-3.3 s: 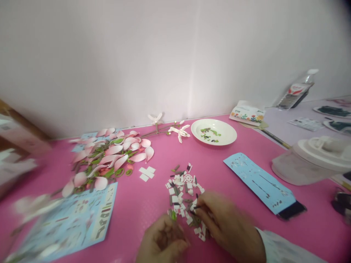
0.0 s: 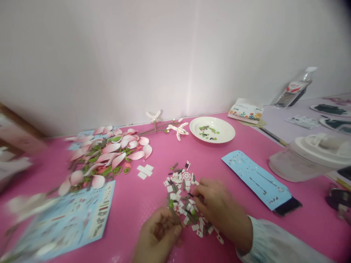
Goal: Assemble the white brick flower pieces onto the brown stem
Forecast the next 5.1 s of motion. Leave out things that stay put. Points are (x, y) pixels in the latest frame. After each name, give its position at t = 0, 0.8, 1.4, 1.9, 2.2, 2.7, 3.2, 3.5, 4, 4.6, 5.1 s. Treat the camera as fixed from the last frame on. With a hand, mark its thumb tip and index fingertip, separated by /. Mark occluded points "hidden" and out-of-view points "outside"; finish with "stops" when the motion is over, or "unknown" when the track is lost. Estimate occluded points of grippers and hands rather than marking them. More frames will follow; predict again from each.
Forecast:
brown brick stem with green tip: (174, 213) (156, 202) (157, 202) (156, 201) (156, 200) (157, 201) (158, 200) (157, 200) (158, 200) stops
left hand: (183, 224)/(178, 226) (166, 208)/(161, 214) (166, 208)/(162, 214) (166, 209)/(162, 214) (167, 208)/(163, 214) (167, 209)/(164, 215) (166, 208)/(163, 213) (166, 209)/(163, 214) (167, 208)/(162, 213) (167, 208)/(163, 214) (169, 209)/(165, 216)
right hand: (196, 194)/(196, 201) (195, 190)/(192, 197) (203, 190)/(202, 197) (211, 195)/(211, 201) (203, 189)/(194, 184) (189, 203)/(178, 185) (186, 213)/(174, 191) (194, 196)/(182, 189) (200, 201)/(197, 210) (205, 190)/(203, 196) (200, 199)/(198, 203)

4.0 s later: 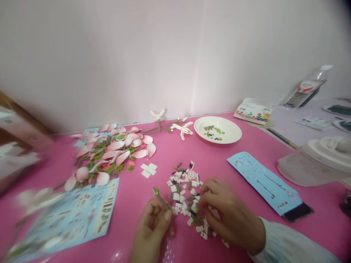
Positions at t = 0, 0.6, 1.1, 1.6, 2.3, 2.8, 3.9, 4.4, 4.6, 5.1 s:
brown brick stem with green tip: (162, 200) (162, 201) (164, 202) (169, 205) (178, 217) (180, 223) (179, 225) (180, 227) (181, 228) (183, 229)
small black axle pin: hidden hidden hidden (196, 204) (188, 223) (189, 231) (189, 232) (190, 232) stops
left hand: (171, 208)/(167, 213) (171, 209)/(167, 215) (174, 210)/(169, 216) (177, 214)/(173, 218) (186, 229)/(183, 230) (188, 234)/(189, 231) (188, 236)/(188, 233) (189, 237)/(190, 232) (187, 237)/(189, 238) (187, 239)/(188, 247)
right hand: (205, 202)/(202, 212) (210, 192)/(208, 198) (205, 200)/(203, 204) (204, 202)/(201, 207) (196, 220)/(190, 228) (193, 225)/(192, 233) (193, 225)/(190, 232) (193, 223)/(194, 232) (194, 224)/(195, 234) (193, 229)/(196, 238)

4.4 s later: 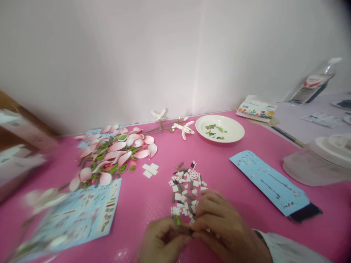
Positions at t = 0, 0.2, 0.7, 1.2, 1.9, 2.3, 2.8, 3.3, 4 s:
brown brick stem with green tip: (182, 227) (183, 229) (184, 230) (181, 225) (173, 216) (175, 216) (181, 220) (181, 221) (181, 223)
small black axle pin: (191, 232) (191, 232) (191, 230) (191, 228) (183, 222) (184, 223) hidden hidden hidden
short brown connector piece: hidden hidden hidden hidden (207, 200) (204, 200) (195, 222) (194, 224) (193, 226)
left hand: (191, 237)/(192, 233) (189, 237)/(191, 239) (189, 240)/(189, 247) (189, 234)/(189, 231) (183, 225)/(182, 222) (184, 225)/(183, 222) (190, 231)/(190, 226) stops
right hand: (194, 224)/(195, 233) (195, 225)/(196, 235) (194, 230)/(197, 239) (199, 218)/(198, 228) (214, 196)/(215, 203) (208, 199)/(210, 205) (201, 217)/(199, 225) (201, 219)/(201, 227) (198, 226)/(198, 226)

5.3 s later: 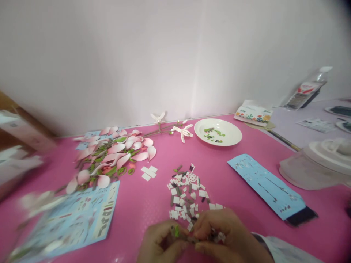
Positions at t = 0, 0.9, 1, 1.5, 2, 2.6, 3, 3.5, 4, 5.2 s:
brown brick stem with green tip: (181, 236) (183, 235) (183, 235) (174, 232) (165, 219) (166, 219) (168, 221) (172, 225) (174, 227) (176, 229)
small black axle pin: hidden hidden hidden (204, 200) (204, 201) (197, 212) (193, 218) (191, 229) (192, 231) (191, 235)
left hand: (189, 244)/(191, 241) (189, 241)/(191, 240) (189, 242)/(190, 241) (186, 239)/(185, 238) (181, 224)/(177, 225) (181, 225)/(179, 223) (184, 228)/(182, 229) (185, 233)/(180, 231) (188, 236)/(182, 236) (188, 240)/(185, 238)
right hand: (197, 246)/(200, 245) (196, 239)/(200, 249) (197, 239)/(199, 249) (197, 233)/(195, 234) (209, 199)/(210, 207) (202, 213)/(202, 221) (198, 217)/(199, 225) (197, 224)/(196, 233) (195, 228)/(194, 235) (195, 231)/(198, 240)

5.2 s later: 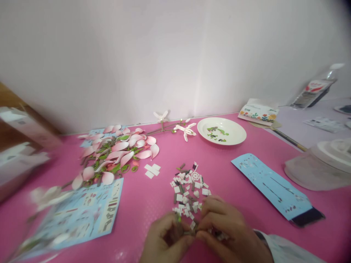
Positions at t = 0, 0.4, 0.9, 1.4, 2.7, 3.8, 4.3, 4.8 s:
brown brick stem with green tip: (180, 226) (178, 229) (179, 227) (181, 227) (170, 214) (170, 215) stops
small black axle pin: (195, 232) (198, 228) (197, 232) (196, 234) (186, 220) (186, 220) stops
left hand: (192, 237)/(188, 235) (191, 237)/(191, 237) (193, 237)/(192, 237) (194, 237)/(193, 241) (184, 221)/(183, 224) (185, 221)/(182, 224) (186, 223)/(184, 224) (187, 224)/(185, 225)
right hand: (199, 228)/(202, 238) (204, 226)/(206, 236) (200, 229)/(200, 235) (198, 230)/(197, 236) (208, 206)/(209, 214) (198, 211)/(192, 212) (200, 213)/(192, 213) (202, 208)/(196, 214)

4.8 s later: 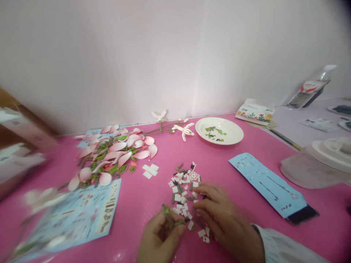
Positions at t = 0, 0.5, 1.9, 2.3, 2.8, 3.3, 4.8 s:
brown brick stem with green tip: (169, 218) (171, 219) (173, 228) (167, 225) (166, 222) (160, 217) (159, 216)
short brown connector piece: (196, 213) (196, 217) (191, 228) (189, 226) (187, 224) (182, 215) (179, 212)
left hand: (185, 223)/(183, 224) (185, 225)/(185, 226) (187, 232)/(185, 230) (185, 227)/(184, 226) (184, 225)/(184, 227) (180, 218)/(178, 223) (178, 215)/(175, 219)
right hand: (200, 207)/(194, 214) (200, 210)/(194, 217) (195, 220)/(191, 229) (214, 188)/(213, 196) (214, 208)/(212, 215) (195, 218)/(188, 222) (195, 203)/(194, 214)

